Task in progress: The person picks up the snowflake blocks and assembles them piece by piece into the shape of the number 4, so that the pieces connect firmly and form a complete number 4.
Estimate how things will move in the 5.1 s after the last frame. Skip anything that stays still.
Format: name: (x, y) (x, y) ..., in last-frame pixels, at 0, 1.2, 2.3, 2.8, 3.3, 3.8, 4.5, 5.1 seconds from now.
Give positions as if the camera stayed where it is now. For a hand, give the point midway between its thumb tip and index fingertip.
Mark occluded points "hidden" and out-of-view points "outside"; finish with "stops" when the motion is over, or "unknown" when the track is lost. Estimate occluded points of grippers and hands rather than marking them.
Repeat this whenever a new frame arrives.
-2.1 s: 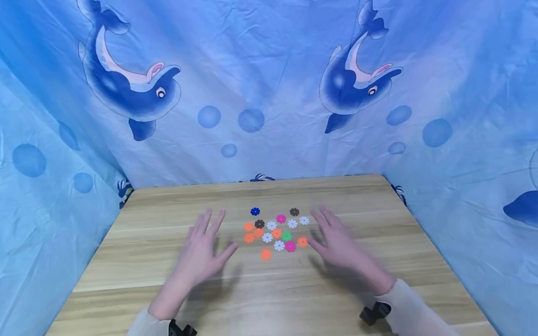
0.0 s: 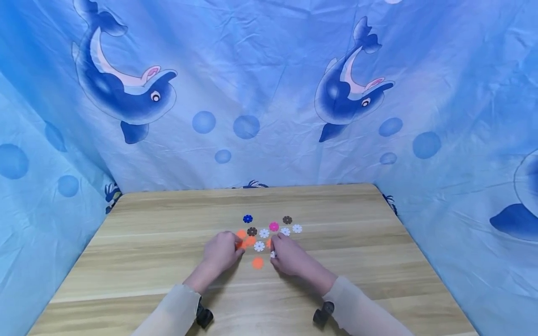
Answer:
orange snowflake block: (242, 245) (254, 221) (263, 225) (262, 225) (252, 220) (252, 220) (256, 223) (256, 225)
white snowflake block: (273, 254) (276, 220) (271, 225) (270, 225) (262, 219) (262, 220) (265, 223) (265, 225)
left hand: (238, 250) (252, 225) (260, 228) (260, 228) (249, 222) (249, 223) (253, 227) (253, 229)
right hand: (266, 258) (271, 219) (268, 223) (267, 222) (281, 244) (283, 254) (280, 264) (276, 262)

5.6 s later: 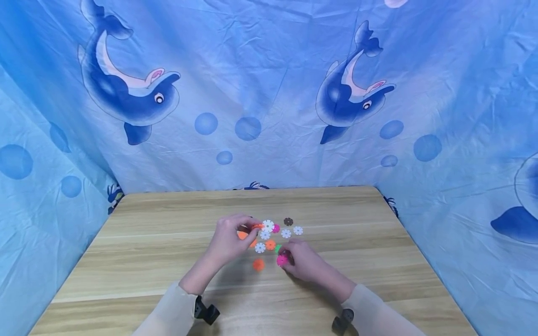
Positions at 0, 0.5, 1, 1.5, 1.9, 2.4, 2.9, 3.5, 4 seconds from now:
pink snowflake block: (282, 260) (288, 243) (288, 225) (283, 226) stops
right hand: (275, 264) (281, 251) (283, 228) (278, 229) (276, 231) (277, 231) (277, 230) (281, 228) (291, 236)

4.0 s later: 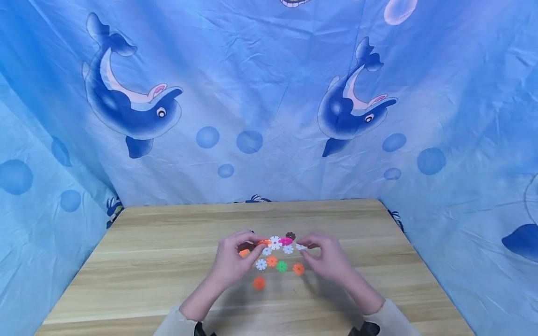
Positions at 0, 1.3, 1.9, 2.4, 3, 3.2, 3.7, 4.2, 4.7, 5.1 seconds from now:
orange snowflake block: (298, 269) (298, 267) (301, 269) (306, 258) (301, 242) stops
right hand: (294, 251) (290, 267) (291, 273) (297, 262) (296, 240) (295, 239) (293, 241) (293, 243) (293, 242) (293, 238)

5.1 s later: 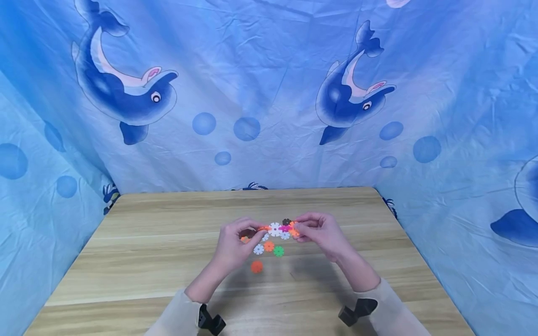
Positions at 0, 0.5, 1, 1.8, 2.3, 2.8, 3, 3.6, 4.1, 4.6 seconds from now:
orange snowflake block: (266, 229) (260, 225) (261, 227) (258, 225) stops
white snowflake block: (275, 229) (270, 225) (272, 226) (268, 225) stops
pink snowflake block: (285, 228) (280, 224) (282, 226) (278, 224) stops
orange snowflake block: (294, 230) (291, 224) (292, 226) (288, 224) stops
green snowflake block: (279, 251) (279, 251) (279, 251) (283, 252) (295, 231) (299, 222) stops
left hand: (263, 233) (257, 231) stops
right hand: (290, 226) (285, 240) (270, 256) (274, 257) (291, 232) (297, 223) stops

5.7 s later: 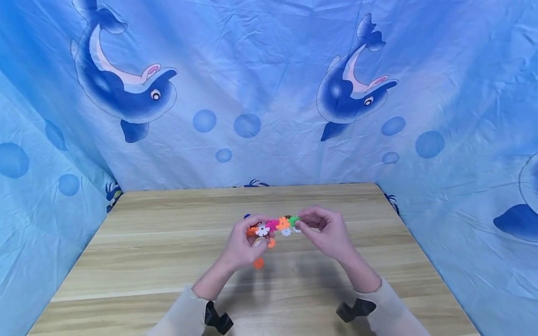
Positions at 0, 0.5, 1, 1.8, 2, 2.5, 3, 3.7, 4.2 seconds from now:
orange snowflake block: (252, 231) (252, 231) (250, 231) (251, 232) (251, 232) (245, 228) (241, 227) (244, 228) (246, 228)
white snowflake block: (262, 230) (261, 232) (258, 233) (258, 234) (259, 233) (254, 229) stops
green snowflake block: (294, 220) (293, 225) (290, 228) (289, 230) (289, 228) (287, 224) (284, 222) (287, 225) (288, 225)
right hand: (293, 223) (291, 228) (288, 232) (287, 235) (287, 233) (286, 225) (292, 221) (290, 232) (293, 233)

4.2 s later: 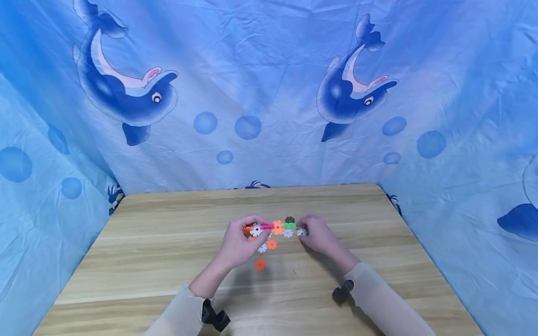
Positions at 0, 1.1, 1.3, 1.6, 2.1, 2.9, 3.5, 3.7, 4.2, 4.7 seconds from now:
white snowflake block: (301, 231) (301, 215) (299, 217) (296, 222) (297, 226) (300, 233) (300, 227) (299, 226) stops
right hand: (294, 234) (298, 212) (297, 213) (292, 218) (292, 223) (294, 229) (294, 224) (293, 222) (295, 218) (285, 233)

